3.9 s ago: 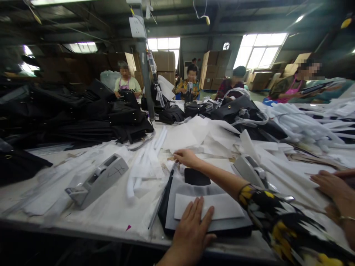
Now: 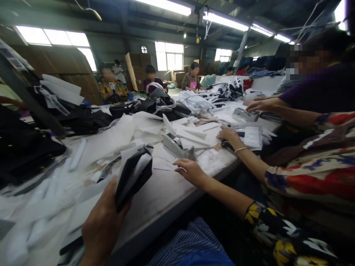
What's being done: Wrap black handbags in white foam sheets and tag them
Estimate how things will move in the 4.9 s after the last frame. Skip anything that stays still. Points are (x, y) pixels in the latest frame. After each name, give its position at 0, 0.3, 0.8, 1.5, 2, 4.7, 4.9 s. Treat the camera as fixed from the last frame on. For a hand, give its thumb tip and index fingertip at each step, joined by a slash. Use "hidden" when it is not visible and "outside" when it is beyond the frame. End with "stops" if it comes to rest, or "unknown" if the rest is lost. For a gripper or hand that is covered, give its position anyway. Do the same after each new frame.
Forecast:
black handbag with tissue cover: (128, 177) (118, 177) (119, 186) (131, 190) (129, 191) (126, 184) (130, 184)
white rectangular foam pad: (104, 200) (109, 198) (117, 194) (158, 191) (156, 188) (117, 194) (130, 191)
white foam tube: (135, 175) (125, 172) (137, 176) hidden hidden (152, 172) (161, 177)
left hand: (124, 193)/(112, 177) (120, 192)/(100, 179) (128, 198)/(122, 182) (154, 199)/(151, 190) (154, 196)/(151, 190) (129, 197)/(132, 174) (136, 200)/(145, 180)
right hand: (173, 171)/(171, 166) (172, 171)/(171, 168) (155, 161)/(154, 162) (77, 189)/(89, 182) (82, 150)/(86, 151) unknown

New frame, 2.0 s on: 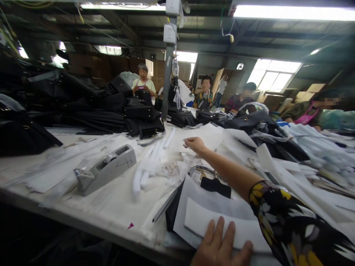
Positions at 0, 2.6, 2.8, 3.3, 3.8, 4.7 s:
black handbag with tissue cover: (214, 211) (220, 204) (220, 206) (219, 208) (217, 212) (216, 208)
white rectangular foam pad: (225, 225) (189, 195) (198, 202) (204, 217) (201, 222) (237, 160)
white foam tube: hidden (255, 222) (268, 240) outside hidden hidden
left hand: (246, 250)/(251, 242) (214, 219)/(235, 203) (219, 228)/(242, 219) (226, 246)/(249, 240) (234, 251)/(249, 240) (239, 256)/(246, 246)

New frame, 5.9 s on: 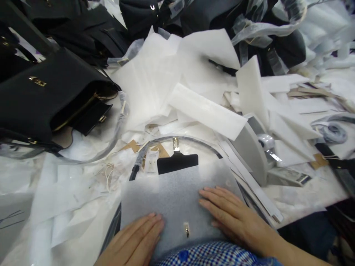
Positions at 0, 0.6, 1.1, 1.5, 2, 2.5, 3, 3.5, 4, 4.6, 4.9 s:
black handbag with tissue cover: (180, 203) (179, 206) (179, 204) (180, 206) (183, 214) (182, 224) (184, 228) (186, 236) (184, 236) (184, 235) (183, 240)
left hand: (150, 240)/(165, 223) (169, 205)/(167, 197) (168, 208)/(177, 196) (188, 241)/(186, 203) (186, 238)/(188, 206) (190, 245)/(185, 216) (185, 250)/(183, 238) outside/(198, 261) outside/(194, 261) stops
right hand: (213, 221)/(201, 203) (204, 197)/(198, 190) (198, 187)/(184, 173) (198, 186)/(187, 171) (182, 160)/(174, 140) (196, 231)/(182, 230) (193, 242)/(185, 231) (194, 233)/(186, 233) (196, 259)/(193, 243) (196, 246)/(192, 237) (218, 258)/(214, 255)

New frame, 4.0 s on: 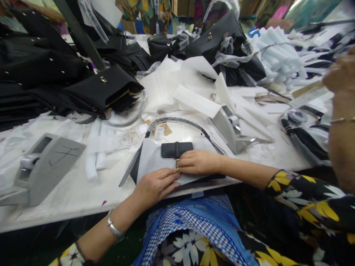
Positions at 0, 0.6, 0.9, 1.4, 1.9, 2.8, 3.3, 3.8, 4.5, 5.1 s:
left hand: (177, 185)/(181, 176) (177, 185)/(181, 175) (176, 185)/(181, 176) (176, 185)/(181, 175) (178, 186)/(183, 177) (176, 185)/(182, 176) (175, 188)/(182, 176) (163, 183)/(178, 175) (181, 189)/(187, 176) (181, 185)/(189, 174)
right hand: (182, 172)/(182, 172) (183, 168)/(182, 170) (193, 161)/(192, 162) (192, 174)/(183, 168) (182, 170)/(177, 167) (178, 167)/(179, 167) (196, 184)/(187, 168) (201, 184)/(189, 178) (202, 186)/(190, 178) (205, 189)/(196, 179)

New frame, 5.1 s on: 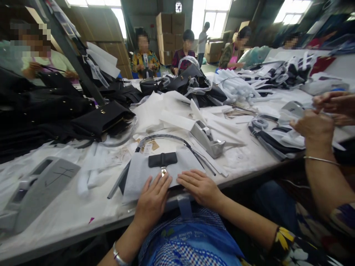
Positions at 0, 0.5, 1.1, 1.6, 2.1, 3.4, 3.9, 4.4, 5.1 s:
white rectangular foam pad: (177, 120) (177, 120) (177, 120) (168, 124) (157, 169) (166, 174) stops
translucent wrapping strip: (185, 205) (185, 205) (185, 205) (185, 205) (185, 205) (185, 205) (185, 205) (185, 205) (186, 170)
left hand: (166, 190)/(172, 178) (171, 189)/(174, 176) (166, 190)/(174, 175) (166, 189)/(174, 175) (167, 188)/(173, 176) (176, 183)/(176, 168) (175, 180)/(175, 168) (175, 180)/(176, 168) (176, 180)/(178, 166)
right hand: (186, 189)/(177, 181) (177, 148)/(177, 143) (177, 151)/(178, 148) (172, 126)/(174, 118) (178, 175)/(165, 172) (177, 158)/(175, 159) (170, 143)/(172, 141) (179, 136)/(180, 132) (193, 189)/(183, 184)

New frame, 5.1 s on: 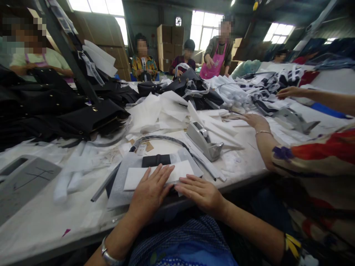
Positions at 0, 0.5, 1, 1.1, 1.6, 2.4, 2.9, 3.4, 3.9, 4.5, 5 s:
translucent wrapping strip: (182, 174) (181, 180) (180, 178) (180, 178) (180, 185) (173, 210) (174, 205) (179, 199) (180, 216) (180, 188) (180, 176)
left hand: (170, 184)/(173, 168) (169, 185)/(176, 173) (172, 187)/(178, 175) (177, 189)/(178, 175) (172, 189)/(178, 176) (171, 186)/(179, 175) (170, 186)/(178, 176) (171, 187)/(179, 175) (173, 187)/(180, 175) (173, 188)/(180, 179) (171, 188)/(178, 179)
right hand: (189, 194)/(177, 188) (191, 213)/(181, 209) (189, 211)/(180, 207) (187, 209)/(180, 205) (190, 215)/(184, 211) (175, 166)/(171, 157) (175, 161)/(177, 164) (185, 227)/(174, 226) (192, 236)/(180, 230) (191, 189)/(178, 189) (179, 172)/(183, 171)

